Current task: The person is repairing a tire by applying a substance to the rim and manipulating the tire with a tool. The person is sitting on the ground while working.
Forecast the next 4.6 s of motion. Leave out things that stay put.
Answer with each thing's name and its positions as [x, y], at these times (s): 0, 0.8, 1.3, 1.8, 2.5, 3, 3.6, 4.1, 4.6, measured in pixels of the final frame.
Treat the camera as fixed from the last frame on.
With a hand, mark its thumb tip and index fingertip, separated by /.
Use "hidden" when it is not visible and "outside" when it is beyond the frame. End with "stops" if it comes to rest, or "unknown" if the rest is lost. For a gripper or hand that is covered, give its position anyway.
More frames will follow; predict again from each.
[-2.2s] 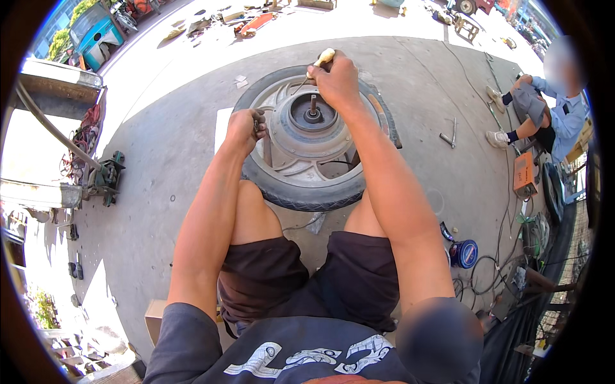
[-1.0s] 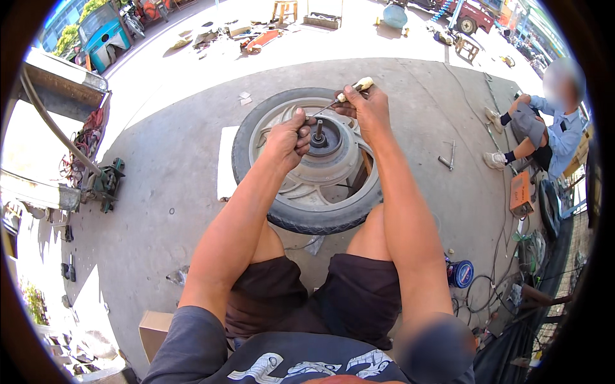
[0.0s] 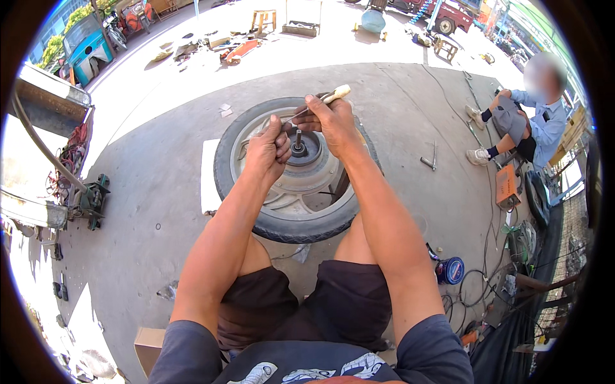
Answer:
screwdriver with cream and black handle: [320, 102] [336, 107] [350, 122] [345, 125] [342, 117] [341, 120] [344, 124] stops
left hand: [273, 113]/[287, 128] [293, 119]/[300, 140] [292, 124]/[298, 144] [297, 125]/[299, 143] [350, 112]/[339, 111] [343, 107]/[334, 103] [295, 128]/[294, 133] stops
right hand: [310, 96]/[304, 106] [323, 108]/[315, 116] [339, 134]/[343, 140] [336, 138]/[342, 142] [333, 140]/[340, 136] [338, 116]/[340, 104] [339, 120]/[344, 107] stops

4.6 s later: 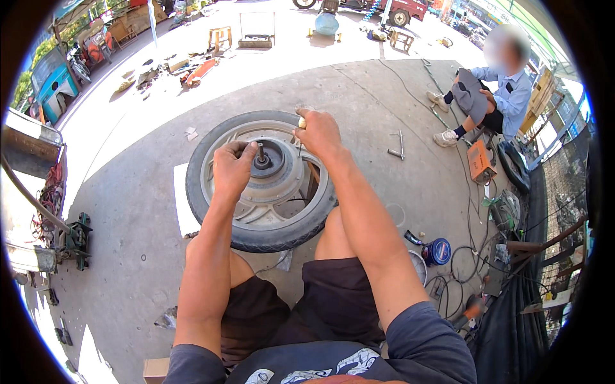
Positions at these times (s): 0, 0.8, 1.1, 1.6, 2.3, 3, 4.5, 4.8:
right hand: [296, 130]/[302, 115] [298, 128]/[301, 110] [297, 128]/[301, 113] [294, 128]/[301, 118] [304, 134]/[301, 131] [302, 136]/[298, 133] [308, 134]/[307, 135] [305, 132]/[305, 129]

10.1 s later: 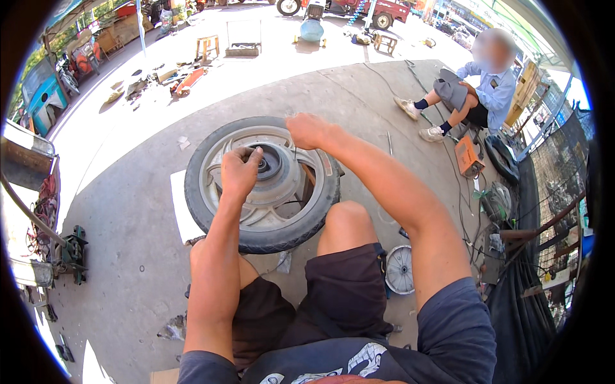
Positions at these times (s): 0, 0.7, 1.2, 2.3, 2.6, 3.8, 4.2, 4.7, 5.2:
screwdriver with cream and black handle: [295, 141] [299, 140] [297, 137] [300, 129] [290, 140] [266, 164] [269, 163] [287, 139] [306, 128]
left hand: [260, 150]/[257, 156] [262, 150]/[260, 157] [262, 150]/[259, 157] [256, 152]/[259, 154] [260, 149]/[266, 154] [257, 145]/[271, 164] [262, 147]/[273, 162] [264, 149]/[272, 162] [261, 149]/[263, 155]
right hand: [298, 135]/[295, 134] [297, 135]/[302, 134] [294, 134]/[303, 131] [291, 134]/[293, 144] [280, 147]/[283, 157] [264, 177]/[265, 176] [267, 175]/[267, 173] [278, 147]/[278, 158] [297, 132]/[296, 139]

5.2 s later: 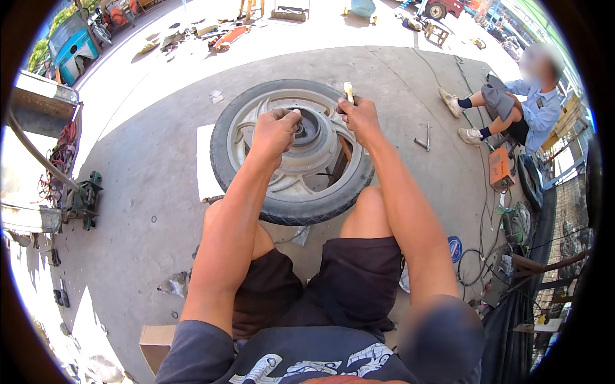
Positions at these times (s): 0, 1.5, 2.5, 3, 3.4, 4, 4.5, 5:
screwdriver with cream and black handle: [350, 100] [327, 104] [331, 84] [328, 85] [329, 86] [326, 89] [321, 89] [317, 88]
left hand: [299, 113]/[301, 119] [281, 103]/[284, 110] [281, 103]/[284, 110] [282, 103]/[284, 110] [284, 103]/[286, 110] [285, 105]/[285, 111] [287, 105]/[288, 112] [289, 105]/[290, 112]
right hand: [339, 102]/[338, 109] [321, 111]/[329, 114] [326, 81]/[329, 84] [324, 83]/[326, 84] [324, 85]/[328, 86] [320, 89]/[331, 83] [323, 89]/[322, 85] [314, 89]/[317, 82]

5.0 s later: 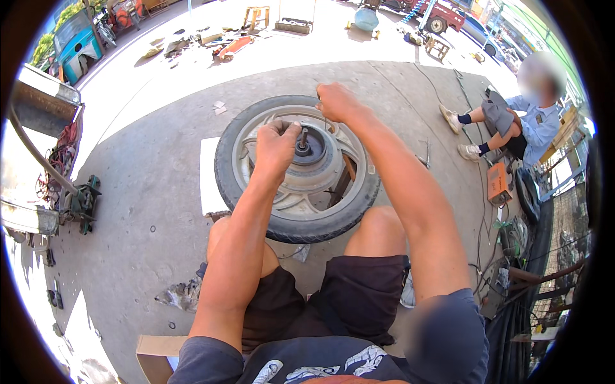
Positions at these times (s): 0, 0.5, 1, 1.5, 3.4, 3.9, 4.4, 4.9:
right hand: [321, 106]/[324, 100] [325, 104]/[330, 98] [328, 102]/[337, 99] [329, 98]/[337, 96] [330, 99]/[335, 100] [329, 100]/[336, 104] [333, 101]/[335, 101] [333, 100]/[334, 99]

